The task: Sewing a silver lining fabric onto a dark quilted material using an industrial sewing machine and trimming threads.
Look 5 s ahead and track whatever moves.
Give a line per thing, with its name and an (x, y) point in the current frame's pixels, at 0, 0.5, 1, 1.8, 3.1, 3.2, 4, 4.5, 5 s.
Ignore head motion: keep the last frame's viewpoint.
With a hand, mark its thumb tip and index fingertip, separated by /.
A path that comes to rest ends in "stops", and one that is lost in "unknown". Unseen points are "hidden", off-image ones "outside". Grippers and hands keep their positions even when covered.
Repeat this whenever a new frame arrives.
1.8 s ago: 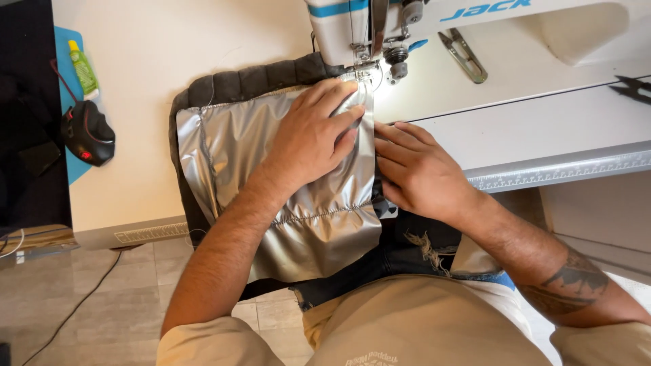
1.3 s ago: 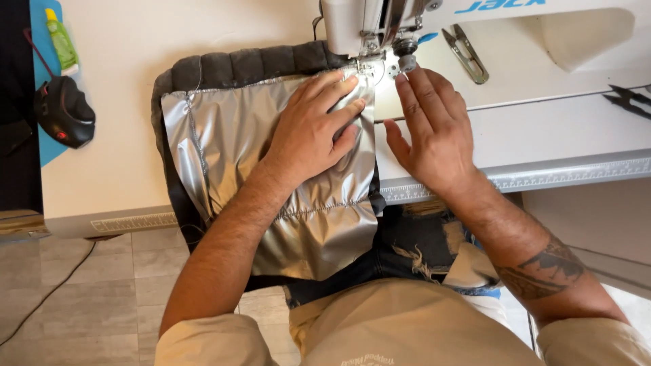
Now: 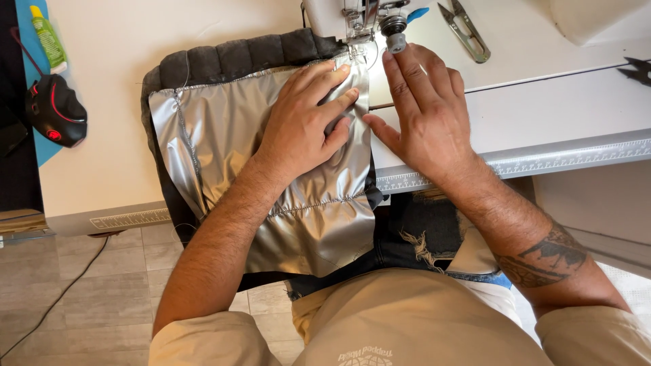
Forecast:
silver-lined dark quilted fabric piece: (262, 161) (262, 161) (264, 155) (264, 150) (270, 151) (270, 152) (266, 142) (274, 148) (273, 134)
left hand: (346, 117)/(354, 92) (347, 119)/(354, 94) (345, 111)/(353, 87) (348, 107)/(353, 79) (348, 105)/(347, 84) (347, 106)/(347, 82) (352, 98)/(343, 69) (361, 126)/(344, 64) (358, 111)/(343, 49)
right hand: (363, 112)/(388, 55) (364, 110)/(387, 58) (364, 110)/(387, 56) (366, 109)/(388, 53) (386, 105)/(359, 91) (390, 103)/(360, 83) (378, 106)/(365, 91) (378, 129)/(362, 122) (379, 115)/(360, 109)

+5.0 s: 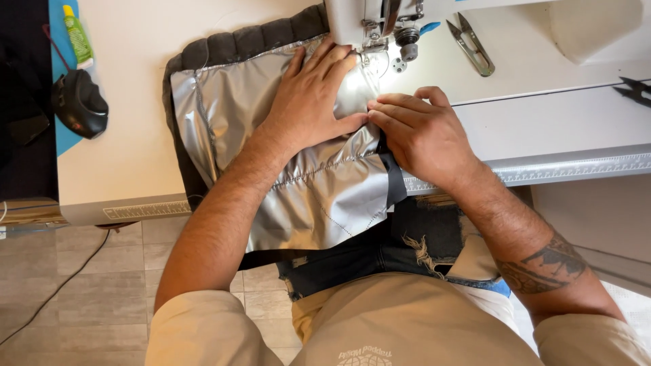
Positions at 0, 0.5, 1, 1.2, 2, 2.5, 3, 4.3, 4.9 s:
silver-lined dark quilted fabric piece: (285, 134) (283, 133) (287, 137) (285, 134) (287, 138) (299, 142) (298, 142) (278, 133) (277, 126)
left hand: (366, 117)/(355, 59) (367, 111)/(355, 58) (376, 133)/(357, 69) (376, 130)/(357, 68) (358, 103)/(355, 64) (362, 98)/(362, 66) (378, 115)/(365, 73) (364, 140)/(353, 64) (359, 144)/(351, 54)
right hand: (387, 120)/(368, 114) (395, 176)/(397, 146) (390, 199)/(390, 192) (412, 184)/(408, 182) (385, 159)/(374, 145) (399, 159)/(409, 153) (368, 205)/(370, 199) (369, 176)/(367, 157) (369, 173)/(365, 149)

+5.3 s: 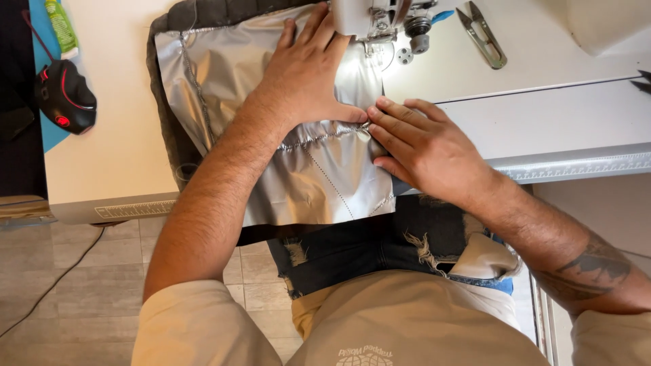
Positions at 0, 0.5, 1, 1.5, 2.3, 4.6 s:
silver-lined dark quilted fabric piece: (277, 104) (274, 78) (274, 81) (272, 58) (272, 34) (204, 158)
left hand: (362, 121)/(352, 22) (367, 100)/outside (365, 118)/(354, 34) (363, 96)/(359, 0) (359, 80)/(347, 34) (286, 136)/(243, 76)
right hand: (373, 158)/(371, 126) (375, 136)/(374, 117) (372, 145)/(370, 122) (369, 140)/(373, 100) (389, 105)/(409, 58) (580, 48)/outside

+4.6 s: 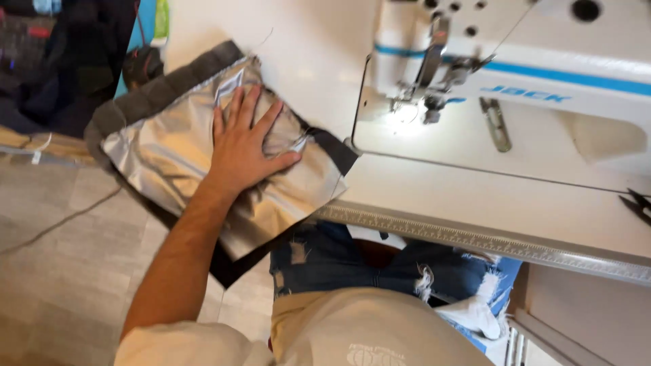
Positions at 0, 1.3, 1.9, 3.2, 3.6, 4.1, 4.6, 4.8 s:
silver-lined dark quilted fabric piece: (229, 158) (244, 182) (240, 185) (254, 140) (224, 157) (202, 178) (185, 174) (172, 183)
silver metal thread snips: (495, 124) (370, 162) (409, 161) (326, 247) (337, 246) (314, 241) (301, 251) (299, 250)
left hand: (301, 157)/(280, 101) (366, 145)/(368, 138) (344, 147)/(362, 132) (254, 163)/(253, 103) (287, 271)/(255, 226) (246, 260)/(259, 245) (202, 233)/(218, 226) (213, 272)/(209, 256)
right hand: (532, 157)/(556, 126) (368, 159)/(372, 157) (396, 158)/(397, 161) (310, 253)/(304, 231) (333, 233)/(322, 248) (302, 223)/(304, 246) (289, 234)/(295, 249) (296, 236)/(295, 248)

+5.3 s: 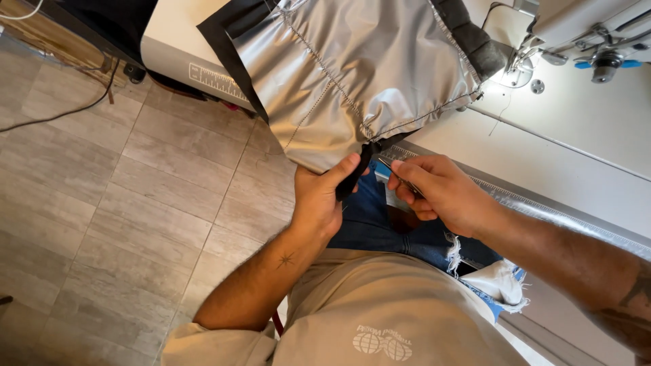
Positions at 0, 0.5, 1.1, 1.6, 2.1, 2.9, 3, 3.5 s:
silver-lined dark quilted fabric piece: (351, 63) (349, 79) (350, 91) (352, 96) (351, 98) (353, 101) stops
silver metal thread snips: (401, 177) (398, 183) (396, 190) (395, 192) (396, 196) (396, 203) (395, 202) (390, 199)
left hand: (358, 156)/(339, 149) (379, 174)/(332, 146) (378, 186)/(345, 156) (382, 191)/(354, 167) (369, 181)/(332, 151) (369, 186)/(338, 158) (370, 188)/(340, 160) (375, 196)/(345, 170)
right hand: (395, 165)/(391, 189) (386, 164)/(383, 189) (387, 172)/(384, 195) (385, 179)/(384, 199) (387, 185)/(381, 202) (388, 192)/(382, 208) (387, 189)/(381, 207) (379, 184)/(384, 205)

